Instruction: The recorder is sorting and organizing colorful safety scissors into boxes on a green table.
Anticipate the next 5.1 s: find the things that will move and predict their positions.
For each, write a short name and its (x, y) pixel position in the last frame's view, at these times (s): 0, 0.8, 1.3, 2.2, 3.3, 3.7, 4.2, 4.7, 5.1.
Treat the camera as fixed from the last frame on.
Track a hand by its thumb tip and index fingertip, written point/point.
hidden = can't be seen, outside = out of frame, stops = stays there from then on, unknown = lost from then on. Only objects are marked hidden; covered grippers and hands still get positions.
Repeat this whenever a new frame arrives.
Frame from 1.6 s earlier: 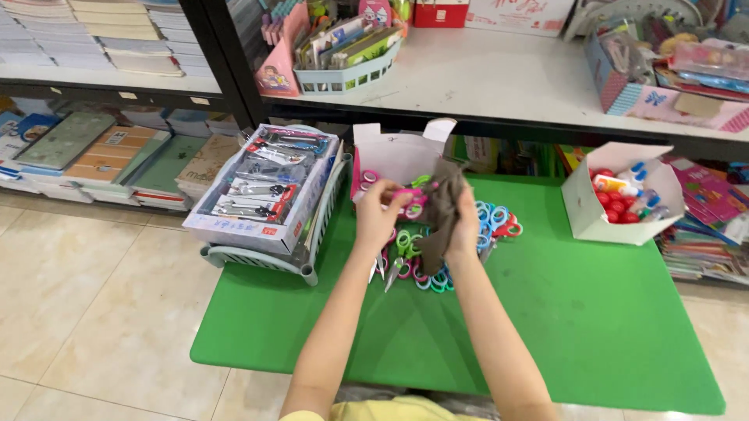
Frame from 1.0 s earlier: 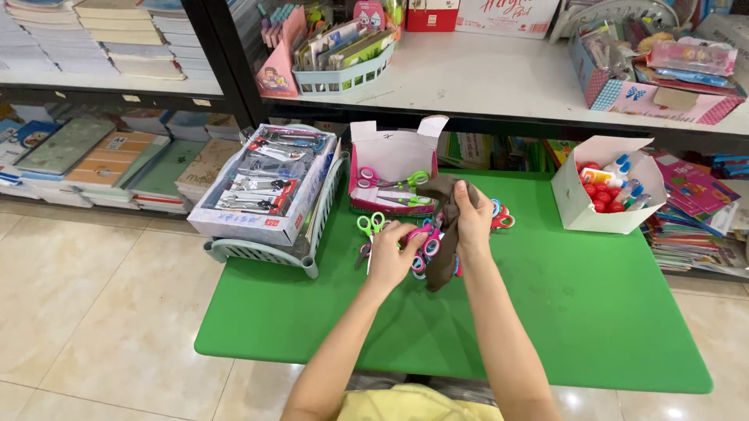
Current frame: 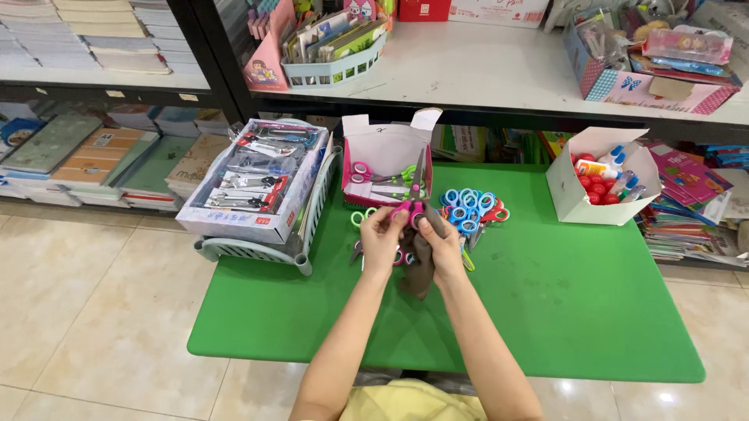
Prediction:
brown cloth: (421, 251) (433, 249) (428, 262) (436, 245) (432, 245) (433, 243) (439, 190) (437, 172) (443, 171)
pink-handled scissors: (412, 206) (422, 212) (420, 213) (420, 224) (382, 233) stops
green-handled scissors: (396, 193) (396, 193) (396, 193) (396, 193) (396, 193) (396, 193) (396, 193) (406, 187) (413, 182)
left hand: (406, 212)/(407, 215) (421, 221)/(419, 215) (407, 213)/(406, 209) (408, 222)/(410, 220) (386, 242)/(380, 234) (385, 246)/(376, 236) (393, 200)/(389, 195) (408, 188)/(411, 185) (407, 193)/(410, 174)
right hand: (424, 218)/(421, 211) (439, 219)/(438, 212) (444, 226)/(440, 214) (443, 228)/(456, 213) (446, 218)/(441, 213) (452, 214)/(446, 206) (449, 153)/(443, 152) (435, 139)/(436, 140) (454, 142)/(447, 143)

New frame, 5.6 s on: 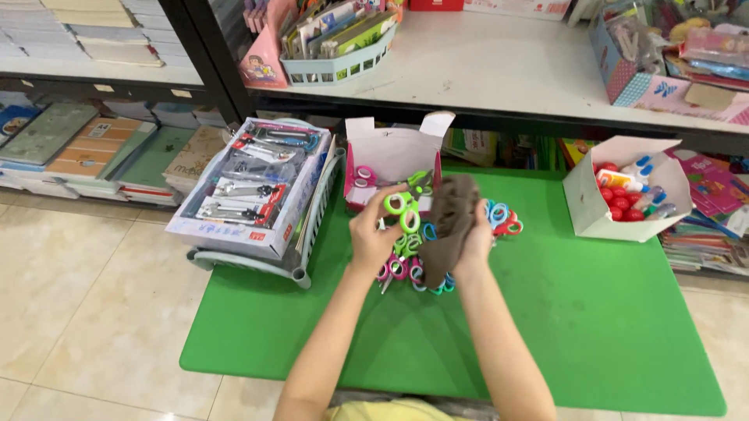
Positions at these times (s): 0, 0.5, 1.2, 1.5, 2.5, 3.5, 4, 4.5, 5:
brown cloth: (449, 222) (438, 257) (452, 257) (469, 238) (437, 282) (451, 279) (436, 290) (434, 299) (463, 265)
green-handled scissors: (404, 210) (432, 233) (444, 242) (440, 248) (414, 250) (409, 219) (427, 230) (407, 232) (404, 240)
left hand: (413, 214)/(398, 186) (425, 256)/(422, 239) (442, 253)/(435, 256) (434, 262)/(432, 262) (414, 221)/(412, 215) (388, 205)/(390, 201) (413, 225)/(412, 221) (397, 209)/(402, 210) (409, 227)/(403, 225)
right hand: (487, 200)/(459, 186) (456, 221)/(448, 217) (474, 202)/(461, 200) (506, 195)/(475, 189) (419, 262)/(422, 255) (445, 258)/(453, 240) (430, 250)/(432, 242) (413, 284)/(415, 284) (486, 238)/(476, 221)

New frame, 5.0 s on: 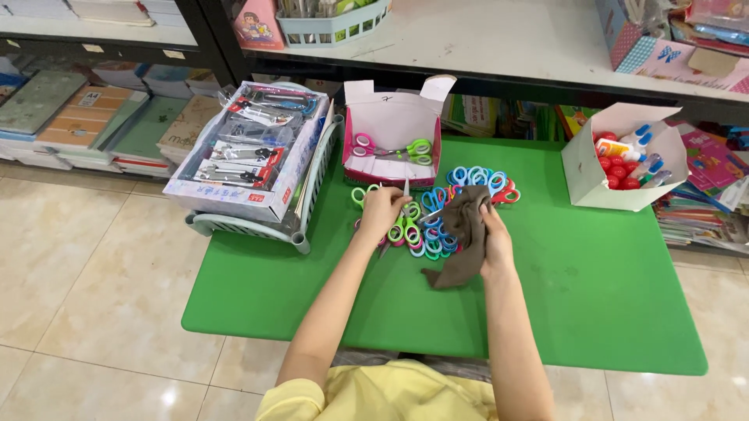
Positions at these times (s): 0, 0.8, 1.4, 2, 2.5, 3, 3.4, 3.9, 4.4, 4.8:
brown cloth: (463, 234) (461, 196) (456, 173) (464, 175) (439, 227) (451, 246) (450, 241) (461, 206) (477, 237) (470, 234)
green-handled scissors: (405, 213) (405, 231) (405, 231) (405, 231) (405, 231) (405, 231) hidden hidden hidden hidden
green-handled scissors: (412, 149) (412, 149) (412, 145) (413, 141) (429, 189) (429, 189) (432, 173) (443, 189) (443, 212) (453, 213)
left hand: (410, 197)/(404, 196) (414, 170)/(409, 161) (424, 142)/(429, 138) (409, 127)/(401, 122) (437, 183)/(428, 184) (432, 173)/(427, 177) (441, 191)/(447, 194) (444, 212)/(443, 214) (431, 229)/(423, 232) (446, 234)/(443, 236)
right hand: (486, 207)/(477, 191) (476, 156)/(466, 148) (456, 130)/(451, 131) (487, 144)/(472, 135) (431, 207)/(429, 210) (441, 225)/(440, 232) (445, 210)/(446, 210) (484, 184)/(481, 167) (460, 214)/(470, 216) (473, 206)/(466, 201)

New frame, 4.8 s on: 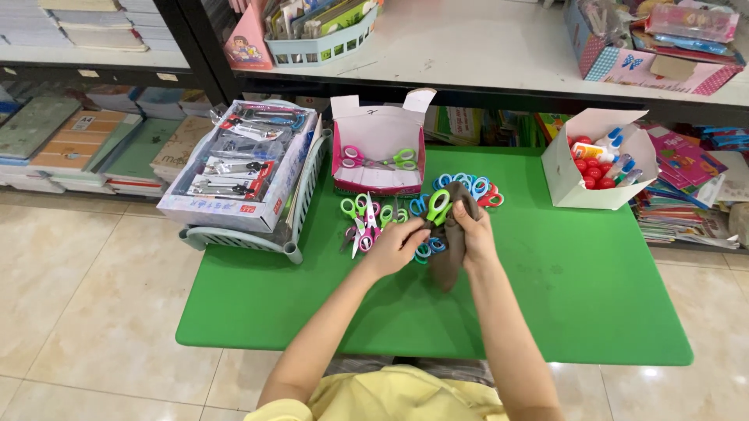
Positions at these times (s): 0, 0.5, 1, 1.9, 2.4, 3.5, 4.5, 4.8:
brown cloth: (452, 234) (469, 204) (462, 221) (442, 230) (443, 239) (463, 231) (407, 178) (429, 160)
green-handled scissors: (434, 214) (440, 219) (444, 232) (424, 207) (420, 227) (390, 219) stops
left hand: (427, 233)/(424, 236) (427, 235)/(422, 243) (432, 240)/(424, 241) (425, 228)/(422, 240) (412, 209)/(410, 197) (386, 210)/(376, 208) (354, 156)/(356, 158) (361, 155)/(356, 157)
right hand: (453, 206)/(446, 202) (503, 181)/(473, 174) (448, 216)/(447, 206) (437, 213)/(438, 212) (438, 218)/(436, 217) (481, 213)/(482, 199) (396, 146)/(393, 142) (452, 134)/(438, 134)

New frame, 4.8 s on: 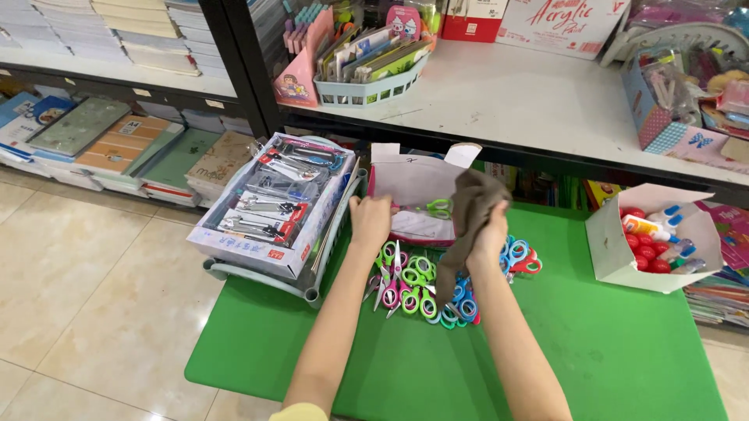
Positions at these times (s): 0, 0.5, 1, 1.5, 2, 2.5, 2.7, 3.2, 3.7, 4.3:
brown cloth: (468, 222) (464, 275) (492, 284) (450, 320) (456, 346) (444, 352) (443, 348) (445, 352) (446, 327) (448, 346)
pink-handled scissors: (396, 209) (443, 297) (459, 322) (428, 298) (437, 299) (430, 296) (429, 290) (433, 288) stops
left hand: (395, 208)/(390, 209) (449, 289)/(444, 279) (451, 316)/(449, 312) (427, 298)/(424, 299) (444, 289)/(435, 298) (426, 279)/(427, 291) (425, 285)/(424, 302) (427, 281)/(428, 299) (429, 279)/(441, 289) (437, 293)/(446, 301)
right hand: (498, 200)/(481, 194) (474, 262)/(472, 250) (518, 252)/(504, 246) (440, 304)/(442, 290) (442, 328)/(440, 310) (477, 326)/(459, 301) (434, 321)/(436, 312) (439, 320)/(443, 304) (472, 293)/(463, 278) (437, 312)/(439, 302)

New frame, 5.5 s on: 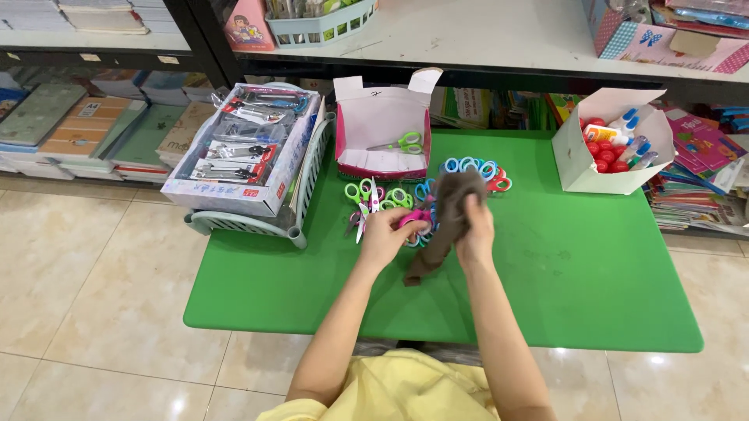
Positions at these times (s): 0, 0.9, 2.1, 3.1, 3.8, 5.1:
brown cloth: (449, 216) (472, 212) (448, 172) (433, 201) (436, 197) (423, 208)
pink-handled scissors: (415, 219) (389, 211) (392, 205) (392, 205) hidden hidden
green-handled scissors: (403, 144) (403, 144) hidden (396, 145) (414, 205) (404, 211)
left hand: (424, 224)/(421, 223) (385, 212)/(382, 210) (409, 138)/(411, 132) (384, 139)/(377, 135) (414, 209)/(407, 213) (400, 182)/(396, 174)
right hand: (482, 199)/(470, 184) (500, 186)/(494, 177) (439, 130)/(438, 131) (470, 178)/(442, 167) (453, 173)/(448, 171) (414, 198)/(417, 192)

